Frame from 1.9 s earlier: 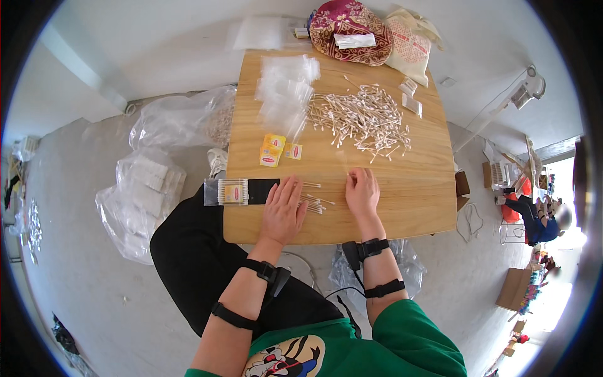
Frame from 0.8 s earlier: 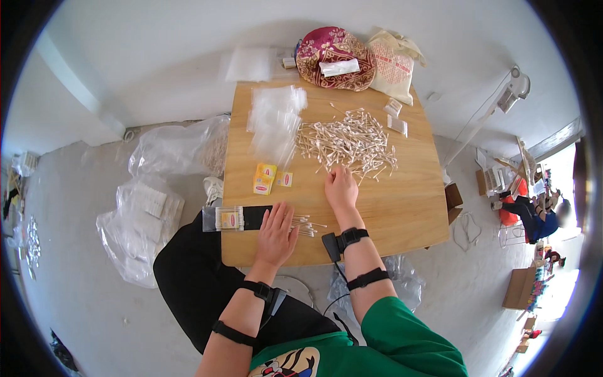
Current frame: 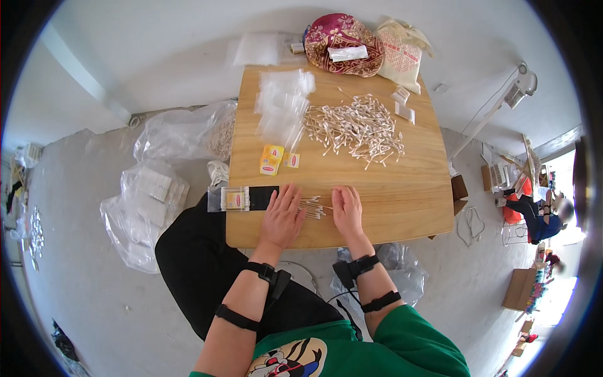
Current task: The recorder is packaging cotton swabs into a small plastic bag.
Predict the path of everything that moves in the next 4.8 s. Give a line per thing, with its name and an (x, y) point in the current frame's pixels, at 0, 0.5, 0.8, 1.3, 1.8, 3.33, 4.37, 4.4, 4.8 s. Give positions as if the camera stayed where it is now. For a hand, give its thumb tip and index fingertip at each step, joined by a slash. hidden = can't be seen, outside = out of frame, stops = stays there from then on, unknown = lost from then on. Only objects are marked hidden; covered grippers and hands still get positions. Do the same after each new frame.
bunch of cotton swabs: (312, 206) (304, 207) (300, 206) (300, 205) (301, 206) (301, 208) (304, 197) (304, 196) (293, 199)
left hand: (303, 210)/(298, 189) (282, 191)/(281, 175) (281, 190)/(283, 175) (299, 201)/(292, 178) (299, 207)/(294, 184) (299, 207)/(293, 184) (301, 203)/(295, 182) (301, 202)/(295, 181) (229, 180)/(218, 166)
right hand: (330, 195)/(332, 191) (327, 189)/(317, 181) (319, 188)/(308, 180) (342, 190)/(331, 184) (321, 214)/(317, 215) (318, 210)/(316, 203) (305, 211)/(310, 188) (306, 211)/(311, 188) (301, 209)/(306, 185)

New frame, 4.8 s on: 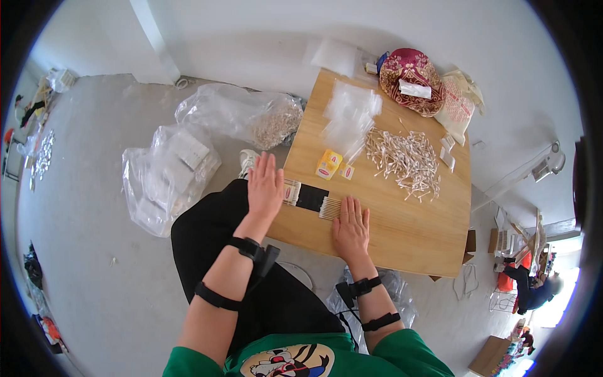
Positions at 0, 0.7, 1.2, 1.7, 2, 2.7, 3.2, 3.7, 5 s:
small clear plastic bag with label: (289, 191) (286, 193) (287, 191) (281, 190) (283, 190) (282, 191) (284, 190) (277, 188) (277, 188)
bunch of cotton swabs: (332, 208) (308, 199) (308, 198) (304, 198) (300, 197) (288, 193) hidden hidden hidden
bunch of cotton swabs: hidden hidden hidden hidden hidden hidden hidden (418, 192) (343, 207)
left hand: (280, 171)/(271, 155) (278, 177)/(274, 164) (278, 173)/(273, 157) (256, 167)/(269, 157) (253, 166)/(268, 157) (249, 166)/(268, 159) (275, 175)/(286, 160) (310, 205)/(313, 192) (332, 216)/(333, 210)
right hand: (336, 220)/(347, 199) (310, 209)/(319, 186) (307, 206)/(316, 185) (320, 191)/(321, 175) (320, 190)/(318, 175) (310, 186)/(306, 172) (313, 190)/(318, 177) (404, 201)/(415, 189) (352, 219)/(358, 211)

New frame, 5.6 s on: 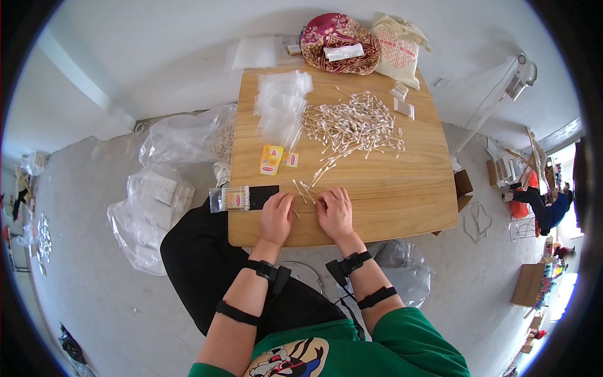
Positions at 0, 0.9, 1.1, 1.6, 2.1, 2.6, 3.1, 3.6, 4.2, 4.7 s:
bunch of cotton swabs: (304, 195) (306, 199) (305, 201) (304, 206) (303, 205) (304, 208) (303, 209) (303, 211) (303, 207) (305, 206)
single cotton swab: hidden hidden hidden hidden (313, 182) (313, 183) (319, 184) (329, 184) (305, 187) (305, 186)
left hand: (289, 206)/(291, 196) (295, 212)/(297, 186) (293, 203)/(303, 178) (294, 215)/(294, 197) (303, 215)/(294, 195) (304, 216)/(302, 196) (303, 216)/(299, 200) (301, 217)/(297, 203) (301, 214)/(291, 198) (302, 214)/(296, 197)
right hand: (318, 201)/(321, 200) (317, 202)/(317, 197) (317, 199)/(319, 196) (318, 201)/(319, 198) (317, 203)/(317, 201) (317, 187)/(311, 181) (331, 186)/(332, 186) (334, 189)/(336, 184) (317, 196)/(316, 191) (318, 192)/(319, 188)

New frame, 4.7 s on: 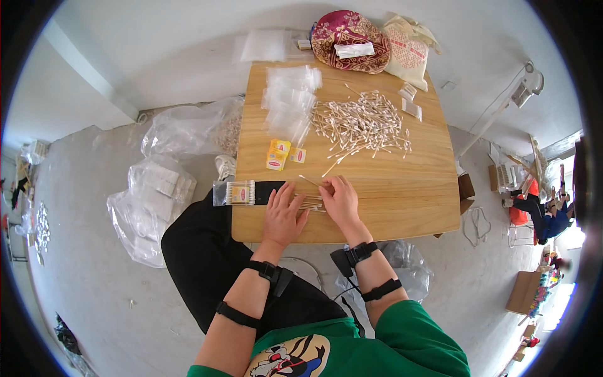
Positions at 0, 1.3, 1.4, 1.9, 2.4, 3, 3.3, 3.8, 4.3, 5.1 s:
single cotton swab: hidden (343, 155) (341, 162) (317, 183) (312, 184) hidden hidden hidden hidden hidden
right hand: (323, 188)/(325, 185) (340, 167)/(343, 165) (341, 171)/(345, 171) (326, 186)/(326, 184) (330, 180)/(331, 176) (338, 161)/(337, 152) (326, 164)/(328, 164) (329, 186)/(326, 181) (312, 199)/(310, 184) (324, 185)/(319, 173)

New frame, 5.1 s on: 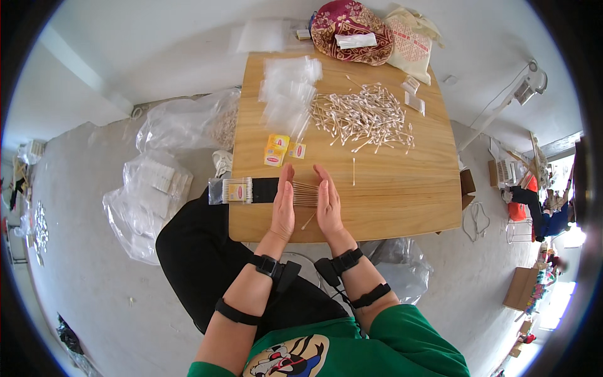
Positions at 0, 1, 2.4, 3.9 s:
right hand: (324, 182)/(318, 169) (330, 179)/(320, 168) (328, 202)/(325, 202) (323, 201)/(324, 191)

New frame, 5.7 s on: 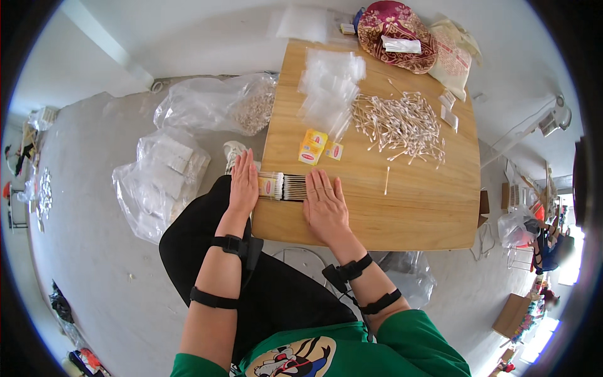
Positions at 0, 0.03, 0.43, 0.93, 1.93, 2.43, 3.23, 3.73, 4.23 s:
small clear plastic bag with label: hidden hidden hidden (269, 184) (267, 185) (270, 184) (269, 183) (271, 181) (233, 180)
bunch of cotton swabs: (296, 188) (294, 187) (290, 186) (292, 186) (273, 185) hidden hidden hidden hidden
right hand: (306, 200)/(310, 174) (306, 200)/(310, 174) (299, 198)/(303, 173) (309, 189)/(315, 165) (292, 172)/(291, 156) (274, 203)/(288, 171) (273, 204)/(291, 170) (264, 200)/(281, 167) (233, 201)/(240, 165)

